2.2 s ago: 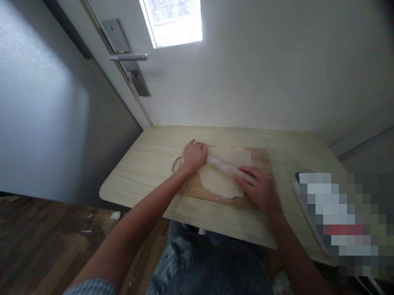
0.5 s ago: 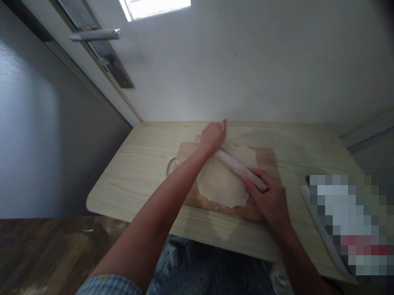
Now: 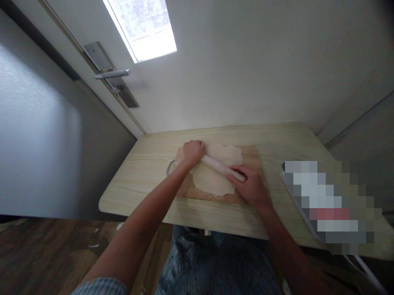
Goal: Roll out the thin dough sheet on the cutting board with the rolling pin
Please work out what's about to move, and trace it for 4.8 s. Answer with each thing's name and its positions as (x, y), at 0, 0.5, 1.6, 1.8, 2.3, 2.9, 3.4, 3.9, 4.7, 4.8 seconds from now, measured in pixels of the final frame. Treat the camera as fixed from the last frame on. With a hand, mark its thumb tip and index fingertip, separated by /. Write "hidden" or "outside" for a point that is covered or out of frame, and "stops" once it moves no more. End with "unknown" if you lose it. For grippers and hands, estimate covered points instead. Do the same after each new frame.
pale wooden rolling pin: (215, 165) (211, 167) (222, 161) (223, 159) (219, 161) (210, 170) (212, 169) (218, 160) (219, 160) (216, 162)
left hand: (202, 143)/(202, 148) (193, 159)/(192, 153) (211, 142)/(210, 144) (214, 140)/(214, 138) (209, 142)/(207, 142) (193, 157)/(193, 146) (192, 179)/(190, 166) (197, 175)/(196, 174) (194, 161)/(194, 157) (189, 156)/(190, 153)
right hand: (228, 174)/(228, 169) (228, 175)/(227, 169) (230, 171)/(232, 166) (229, 171)/(232, 165) (227, 173)/(228, 166) (225, 183)/(225, 177) (227, 183)/(228, 179) (234, 180)/(236, 175) stops

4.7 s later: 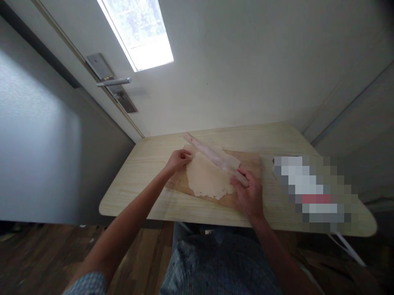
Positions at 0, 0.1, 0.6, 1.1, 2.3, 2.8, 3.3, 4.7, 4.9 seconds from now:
pale wooden rolling pin: (215, 158) (213, 160) (207, 173) (213, 165) (206, 175) (212, 170) (219, 167) (217, 175) (217, 173)
left hand: (192, 161)/(192, 156) (187, 157)/(188, 153) (194, 157)/(195, 152) (209, 145)/(206, 141) (188, 162)/(189, 155) (201, 150)/(202, 149) (211, 145)/(210, 146) (199, 157)/(200, 146) (202, 154)/(203, 144)
right hand: (231, 176)/(233, 171) (229, 177)/(230, 172) (222, 182)/(222, 178) (228, 179)/(231, 168) (224, 180)/(223, 180) (224, 178)/(224, 177) (227, 178)/(229, 172) (231, 187)/(230, 179) (233, 185)/(233, 178)

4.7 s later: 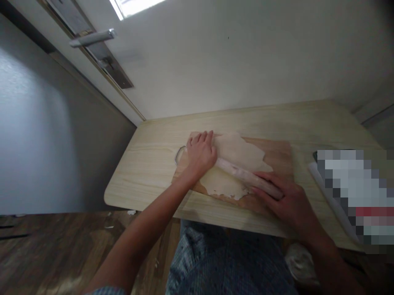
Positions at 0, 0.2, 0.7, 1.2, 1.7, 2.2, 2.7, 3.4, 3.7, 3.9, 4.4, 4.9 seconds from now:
pale wooden rolling pin: (234, 170) (234, 167) (242, 161) (237, 162) (230, 171) (233, 169) (242, 159) (240, 155) (233, 163) (231, 165) (233, 164) (242, 158)
left hand: (211, 146)/(212, 132) (215, 142)/(215, 130) (227, 129)/(224, 126) (222, 134)/(219, 136) (204, 151)/(204, 145) (209, 146)/(211, 136) (227, 130)/(224, 120) (222, 126)/(220, 129) (209, 136)/(211, 139) (202, 144)/(202, 138) (209, 138)/(210, 133) (226, 126)/(225, 121)
right hand: (253, 188)/(252, 177) (256, 186)/(255, 175) (261, 181)/(262, 170) (260, 183)/(258, 172) (255, 189)/(253, 179) (259, 188)/(256, 178) (265, 180)/(266, 166) (265, 180)/(266, 167) (260, 185)/(256, 173) (259, 187)/(254, 173) (261, 185)/(258, 174) (265, 181)/(265, 170)

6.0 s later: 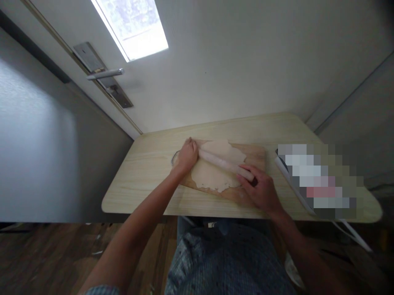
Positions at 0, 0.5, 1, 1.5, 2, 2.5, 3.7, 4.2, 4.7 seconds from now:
pale wooden rolling pin: (218, 161) (222, 169) (227, 169) (231, 165) (221, 167) (227, 167) (243, 170) (244, 167) (233, 175)
left hand: (195, 143)/(196, 144) (196, 156)/(199, 152) (205, 151)/(205, 143) (215, 138)/(213, 134) (212, 132)/(214, 135) (201, 144)/(204, 139) (233, 141)/(230, 144) (232, 141)/(232, 143) (231, 151)/(229, 148)
right hand: (239, 175)/(238, 168) (250, 172)/(251, 173) (251, 171)/(253, 171) (250, 174)/(253, 171) (236, 183)/(235, 178) (250, 180)/(246, 176) unknown

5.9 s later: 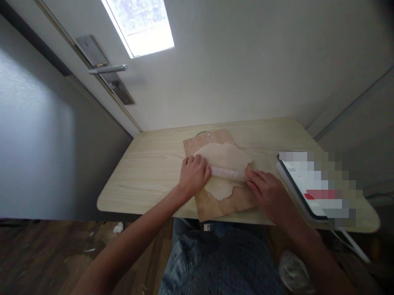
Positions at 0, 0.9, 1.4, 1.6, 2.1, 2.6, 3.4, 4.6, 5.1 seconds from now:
pale wooden rolling pin: (225, 173) (225, 151) (224, 152) (225, 155) (227, 165) (225, 159) (224, 162) (224, 159) (222, 157)
left hand: (209, 166)/(205, 165) (211, 134)/(210, 138) (210, 138)/(209, 141) (211, 143)/(209, 147) (215, 163)/(212, 163) (215, 151)/(209, 158) (213, 157)/(213, 161) (210, 143)/(212, 147) (208, 145)/(204, 145)
right hand: (249, 182)/(242, 173) (231, 133)/(235, 134) (232, 136)/(235, 133) (234, 141)/(234, 139) (238, 163)/(237, 159) (235, 149)/(232, 143) (236, 152)/(234, 145) (234, 150)/(231, 146) (233, 147)/(232, 140)

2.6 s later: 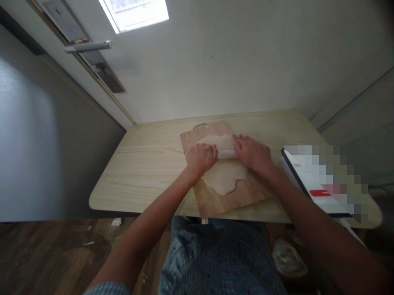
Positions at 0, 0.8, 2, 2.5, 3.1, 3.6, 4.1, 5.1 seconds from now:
pale wooden rolling pin: (226, 154) (225, 157) (224, 154) (223, 151) (225, 156) (222, 145) (229, 161) (229, 155)
left hand: (215, 145)/(208, 153) (214, 152)/(213, 156) (210, 137)/(212, 141) (207, 139)/(204, 139) (211, 146)/(207, 140) (209, 140)/(206, 142) (215, 158)/(209, 151) (219, 151)/(214, 148)
right hand: (236, 143)/(233, 136) (238, 147)/(235, 138) (236, 144)/(233, 140) (235, 141)/(233, 133) (237, 155)/(238, 144) (227, 129)/(229, 122) (242, 155)/(240, 145) (238, 146)/(235, 141)

